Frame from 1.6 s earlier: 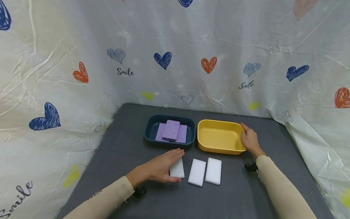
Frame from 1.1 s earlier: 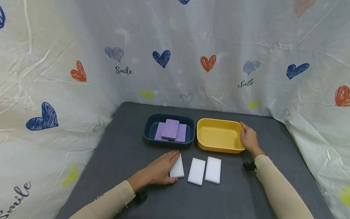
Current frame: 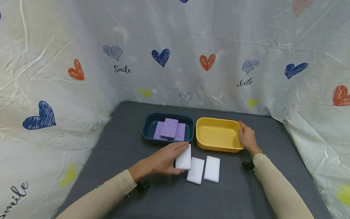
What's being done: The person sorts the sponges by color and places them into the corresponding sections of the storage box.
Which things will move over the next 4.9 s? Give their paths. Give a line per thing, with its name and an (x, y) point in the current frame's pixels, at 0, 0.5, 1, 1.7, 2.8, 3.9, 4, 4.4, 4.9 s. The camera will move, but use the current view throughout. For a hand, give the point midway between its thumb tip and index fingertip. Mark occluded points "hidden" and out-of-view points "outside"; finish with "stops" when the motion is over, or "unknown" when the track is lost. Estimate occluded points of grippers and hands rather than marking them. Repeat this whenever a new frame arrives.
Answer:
white sponge: (183, 158) (194, 147) (203, 139) (217, 134) (225, 138) (223, 137) stops
left hand: (176, 156) (186, 146) (195, 138) (207, 132) (215, 136) (219, 133) (220, 133) (224, 138) (224, 147)

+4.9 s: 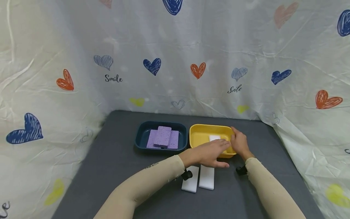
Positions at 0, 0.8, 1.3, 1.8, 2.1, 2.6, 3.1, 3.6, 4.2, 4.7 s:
white sponge: (207, 176) (207, 176) (207, 176) (209, 178) (209, 178) (210, 178) (215, 178) (220, 170) (208, 143) (206, 139)
left hand: (218, 153) (214, 172) (206, 175) (202, 175) (202, 175) (203, 175) (208, 174) (214, 166) (201, 140) (198, 137)

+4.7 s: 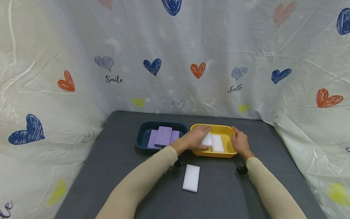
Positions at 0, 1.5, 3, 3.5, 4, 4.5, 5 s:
left hand: (199, 136) (198, 139) (206, 145) (207, 154) (209, 165) (205, 171) (196, 172)

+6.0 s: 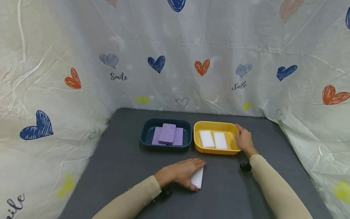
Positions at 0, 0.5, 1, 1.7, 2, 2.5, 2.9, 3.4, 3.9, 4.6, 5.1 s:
white sponge: (197, 176) (200, 176) (205, 173) (212, 151) (213, 143) (214, 137) (215, 136) (215, 139) (216, 140) (215, 138) (212, 139)
left hand: (191, 173) (194, 172) (200, 170) (205, 149) (206, 140) (207, 133) (207, 133) (207, 135) (207, 137) (206, 134) (194, 124)

